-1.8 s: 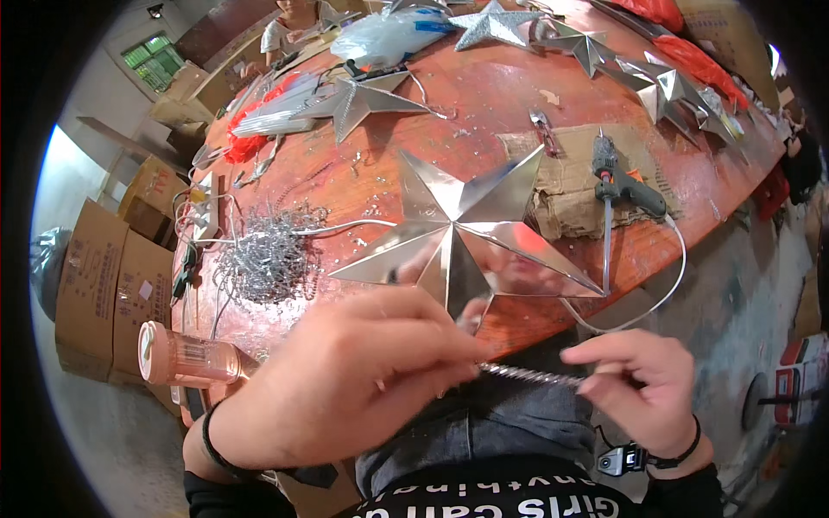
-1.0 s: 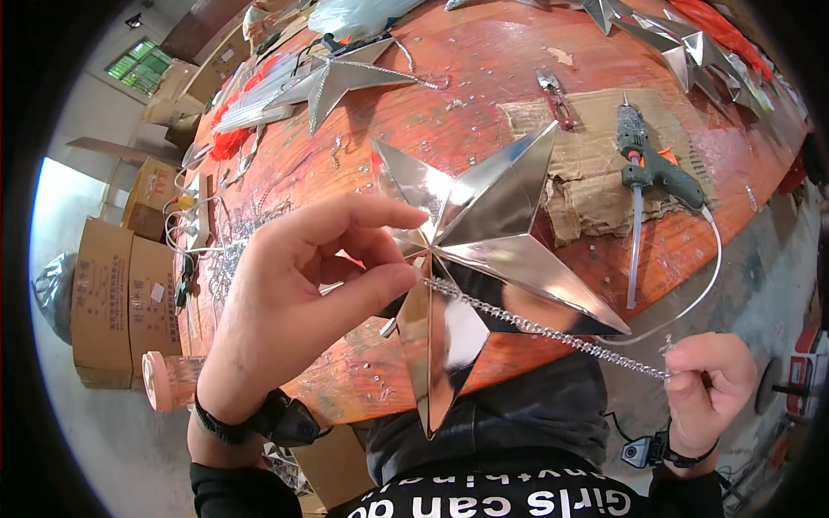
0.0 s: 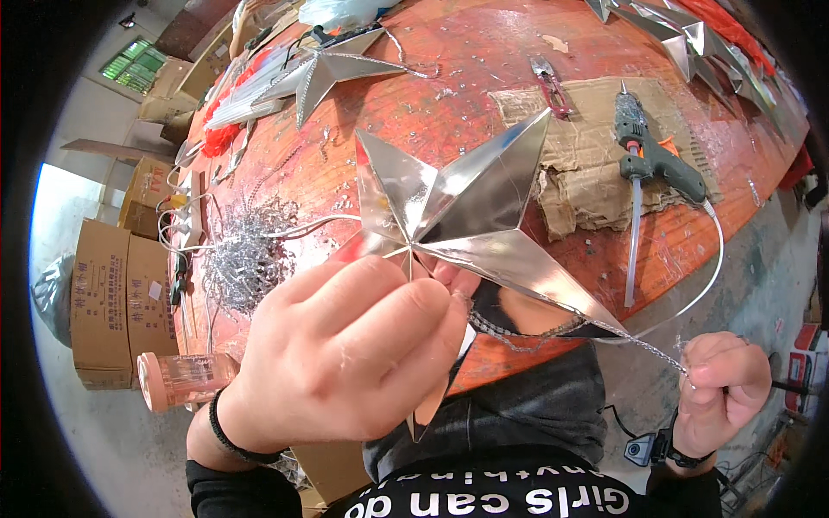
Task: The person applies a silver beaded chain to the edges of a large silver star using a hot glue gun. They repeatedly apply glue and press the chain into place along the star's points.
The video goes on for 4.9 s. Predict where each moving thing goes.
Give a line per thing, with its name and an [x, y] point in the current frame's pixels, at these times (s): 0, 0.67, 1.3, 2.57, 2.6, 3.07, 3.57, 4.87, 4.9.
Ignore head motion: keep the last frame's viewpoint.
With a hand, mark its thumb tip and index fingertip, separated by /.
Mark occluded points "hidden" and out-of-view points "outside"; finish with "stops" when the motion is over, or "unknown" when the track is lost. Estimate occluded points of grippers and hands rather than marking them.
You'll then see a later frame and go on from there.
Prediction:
silver beaded chain: [570, 329] [542, 335] [542, 290] [544, 296] [546, 296] [536, 295] [540, 297] [527, 296] [527, 296]
left hand: [427, 337]/[451, 312] [358, 298]/[350, 291] [390, 230]/[371, 220] [364, 278]/[403, 242] [369, 277]/[406, 241] [371, 270]/[400, 241] [371, 268]/[397, 241] [381, 283]/[399, 243] [381, 284]/[397, 243]
right hand: [684, 398]/[688, 376] [693, 369]/[700, 355] [687, 357]/[694, 343] [673, 342]/[675, 326] [672, 342]/[675, 326] [658, 342]/[656, 320] [651, 354]/[646, 340] [672, 335]/[657, 326] [685, 326]/[668, 318]

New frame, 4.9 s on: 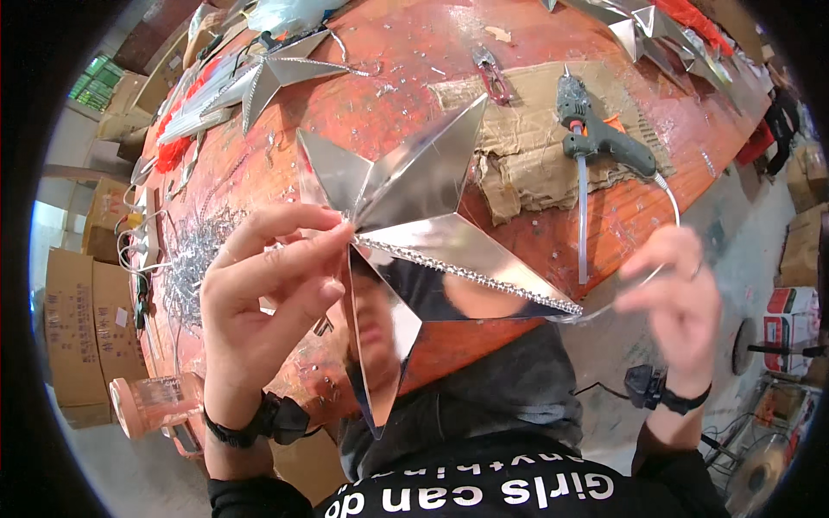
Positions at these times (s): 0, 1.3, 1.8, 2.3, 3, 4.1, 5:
gray-green hot glue gun: [595, 132] [745, 161] [493, 318] [486, 314] [489, 386] [506, 462] [696, 189]
silver beaded chain: [469, 275] [512, 242] stops
left hand: [328, 279]/[340, 236] [203, 298]/[203, 295] [216, 279]/[200, 291] [205, 287]/[199, 284] [197, 286]/[189, 275] [212, 292]/[209, 279] [228, 281]/[208, 236]
right hand: [646, 296]/[627, 290] [711, 174]/[697, 147] [505, 444]/[561, 261] [513, 458]/[575, 267] [487, 467]/[564, 324] [544, 424]/[542, 398] [681, 231]/[687, 186]

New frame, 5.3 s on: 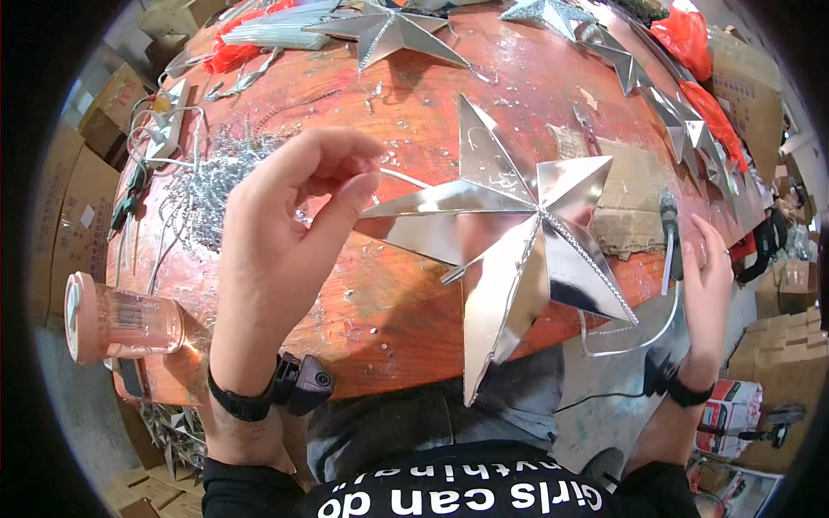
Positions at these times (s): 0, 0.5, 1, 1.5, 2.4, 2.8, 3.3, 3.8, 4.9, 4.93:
large mirrored silver star: [540, 210] [541, 213] [496, 211] stops
silver beaded chain: [591, 263] [578, 195] [575, 183] stops
silver beaded chain: hidden hidden hidden hidden [215, 116] [521, 386] [581, 406] [595, 347] [597, 299] [598, 300]
left hand: [361, 179]/[365, 155] [260, 128]/[259, 134] [268, 177]/[252, 218] [244, 192]/[246, 173] [187, 84]/[189, 86] [588, 150]/[534, 40] [512, 413]/[547, 375] [489, 340]/[479, 339] [500, 211]/[523, 164] [503, 210]/[525, 166]
right hand: [680, 246]/[692, 221] [620, 230]/[619, 171] [730, 321]/[735, 296] [711, 344]/[716, 321] [704, 356]/[701, 338] [670, 465]/[758, 291] [575, 431]/[591, 403] [655, 351]/[651, 360] [635, 356]/[643, 357] [636, 356]/[643, 357]

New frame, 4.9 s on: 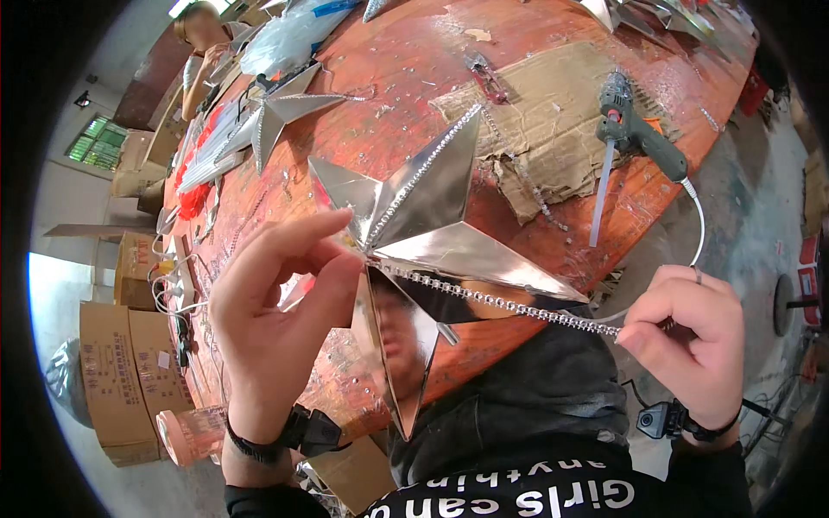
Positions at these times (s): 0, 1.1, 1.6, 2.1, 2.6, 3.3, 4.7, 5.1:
large mirrored silver star: [367, 254] [367, 254] [367, 254] [367, 254] [367, 254] [386, 258] [404, 256] [404, 256]
gray-green hot glue gun: [633, 127] [633, 127] [633, 127] [633, 127] [633, 127] [633, 127] [643, 99] [521, 283]
silver beaded chain: [422, 172] [422, 172] [422, 172] [422, 172] [422, 172] [399, 182] [406, 184] [406, 184]
silver beaded chain: [495, 302] [490, 284] [490, 282] [486, 282] [482, 279] [489, 253] [483, 249] [483, 249]
left hand: [342, 265]/[336, 213] [355, 295]/[359, 256] [356, 289]/[363, 255] [357, 288]/[362, 252] [353, 283]/[361, 251] [383, 299]/[382, 269] [164, 321]/[164, 309] [262, 304]/[262, 301]
right hand: [617, 335]/[634, 331] [612, 309]/[624, 311] [610, 305]/[618, 311] [603, 307]/[613, 313] [592, 301]/[599, 307] [592, 294]/[555, 253] [668, 123]/[664, 87] [624, 314]/[609, 199]

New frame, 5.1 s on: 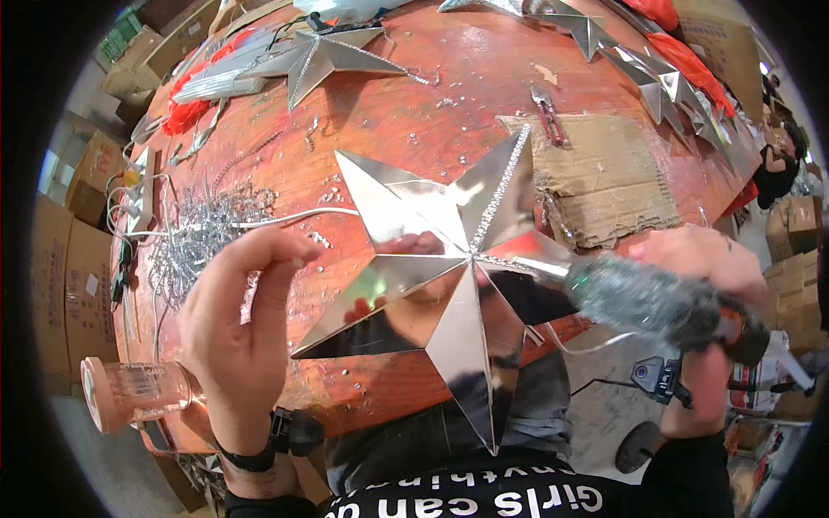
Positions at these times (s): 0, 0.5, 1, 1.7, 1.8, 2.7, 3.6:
gray-green hot glue gun: [661, 304] [627, 309] [635, 327] [627, 369] [630, 374] [619, 428] [611, 474]
left hand: [277, 256]/[280, 252] [309, 278]/[281, 280] [285, 273]/[272, 265] [281, 264]/[274, 251] [280, 263]/[273, 251] [258, 277]/[268, 276] [237, 233]/[243, 265]
right hand: [680, 341]/[670, 262] [630, 363]/[635, 277] [627, 356]/[639, 292] [637, 478]/[648, 326] [639, 481]/[650, 330] [635, 417]/[641, 379] [625, 449]/[639, 404]

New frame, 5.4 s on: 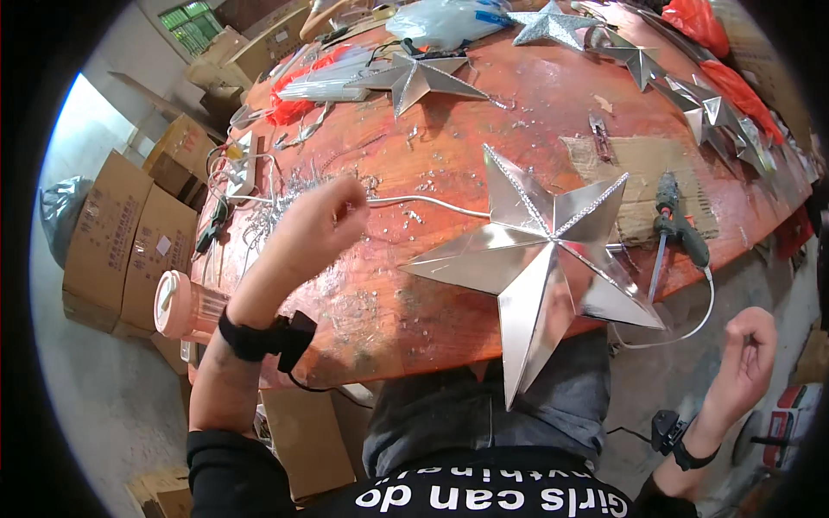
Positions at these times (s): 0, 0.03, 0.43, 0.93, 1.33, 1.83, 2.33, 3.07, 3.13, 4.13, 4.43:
silver beaded chain: hidden hidden [277, 126] [298, 110] [226, 55] outside [728, 267] [618, 302] [616, 305] [618, 290] [619, 291]
left hand: [358, 216]/[355, 212] [351, 202]/[348, 201] [238, 5]/outside unknown
right hand: [727, 327]/[736, 326] [726, 328]/[735, 328] [716, 302]/[709, 309] [512, 296]/[476, 153] [312, 154]/[336, 114] unknown

